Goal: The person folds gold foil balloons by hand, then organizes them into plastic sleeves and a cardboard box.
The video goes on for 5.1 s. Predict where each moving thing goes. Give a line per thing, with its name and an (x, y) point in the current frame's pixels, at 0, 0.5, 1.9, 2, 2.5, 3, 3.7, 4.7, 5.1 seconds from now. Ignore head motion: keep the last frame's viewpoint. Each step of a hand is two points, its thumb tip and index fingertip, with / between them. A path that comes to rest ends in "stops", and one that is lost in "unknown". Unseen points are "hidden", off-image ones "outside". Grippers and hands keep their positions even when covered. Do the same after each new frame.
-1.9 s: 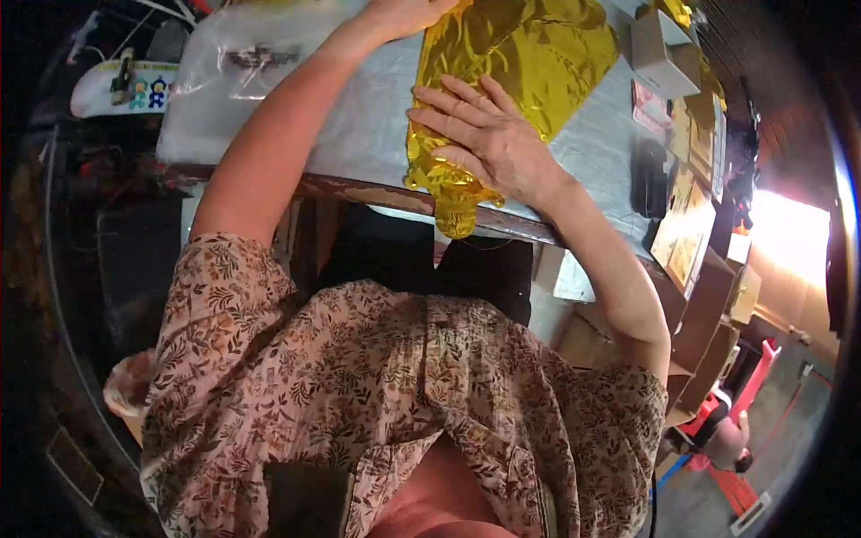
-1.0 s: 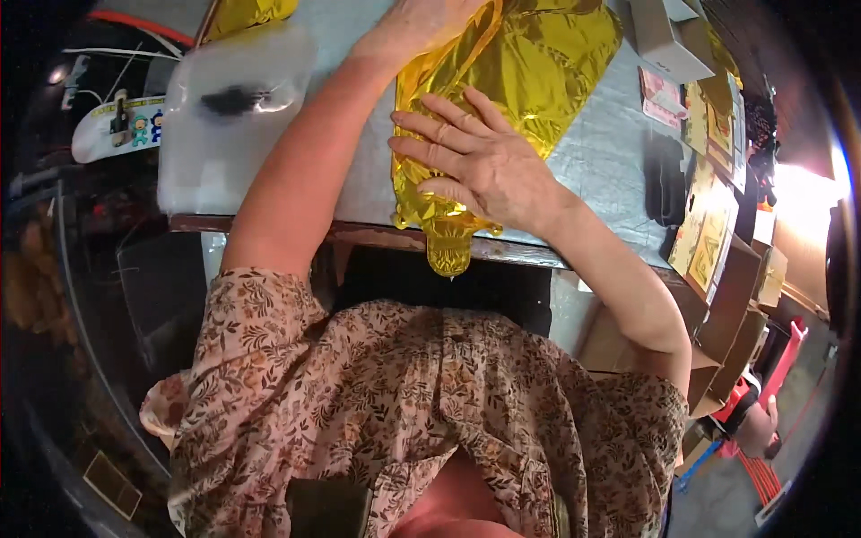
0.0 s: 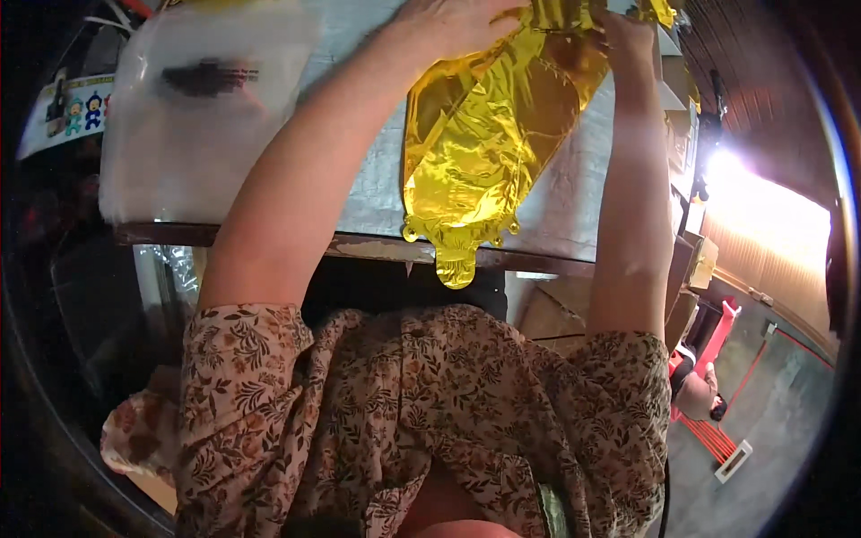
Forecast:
gold foil balloon: (482, 128) (491, 130) (478, 126) (478, 126) (474, 116) (481, 104) (462, 101) stops
left hand: (524, 22)/(521, 4) (535, 24)/(532, 7) (524, 23)/outside (523, 24)/outside (518, 20)/outside outside outside (446, 4)/outside (435, 46)/(438, 10)
right hand: (602, 13)/(604, 17) (607, 30)/(606, 7) (560, 35)/(537, 7) (558, 36)/(535, 8) (553, 38)/(528, 10) (550, 34)/(524, 7) (537, 41)/(518, 5) (543, 39)/(520, 8) (542, 30)/(520, 2)

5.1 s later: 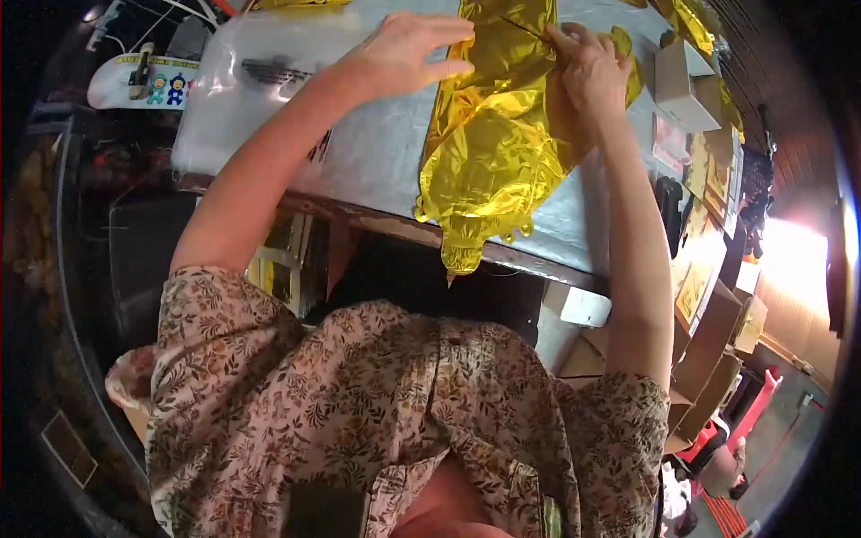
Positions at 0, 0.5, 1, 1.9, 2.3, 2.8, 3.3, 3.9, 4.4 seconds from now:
gold foil balloon: (498, 118) (496, 124) (497, 125) (486, 125) (485, 123) (493, 127) (504, 125) (504, 133) (525, 137)
left hand: (463, 68)/(466, 37) (443, 148)/(462, 93) (429, 182)/(471, 128) (540, 22)/(548, 12) (533, 25)/(542, 5) (537, 22)/outside (544, 21)/(549, 1) (542, 23)/(546, 1) (551, 24)/(556, 3)
right hand: (568, 57)/(547, 31) (566, 61)/(548, 34) (566, 68)/(545, 31) (557, 70)/(544, 36) (562, 68)/(542, 34) (563, 76)/(549, 52) (465, 232)/(447, 180) (607, 99)/(636, 103) (630, 89)/(637, 97)

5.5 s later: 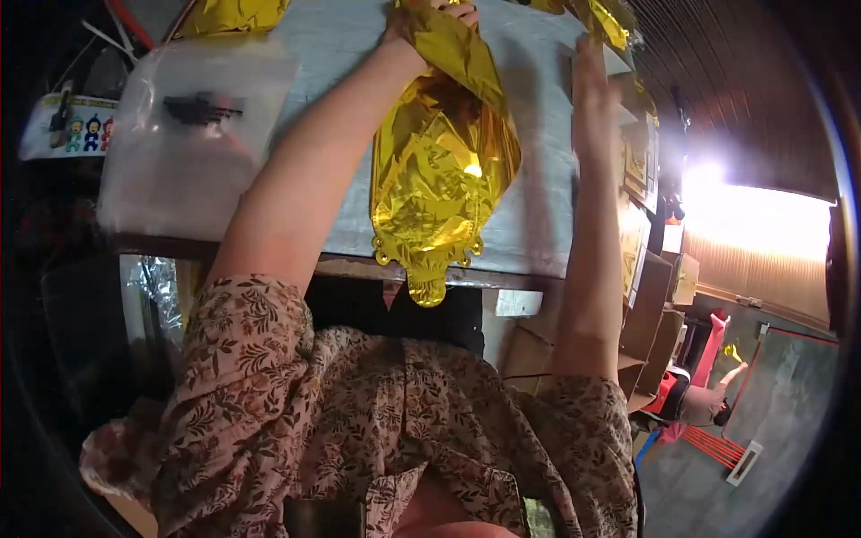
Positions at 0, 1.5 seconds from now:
left hand: (467, 45)/(467, 20) outside
right hand: (577, 69)/(584, 41) (441, 94)/(476, 67)

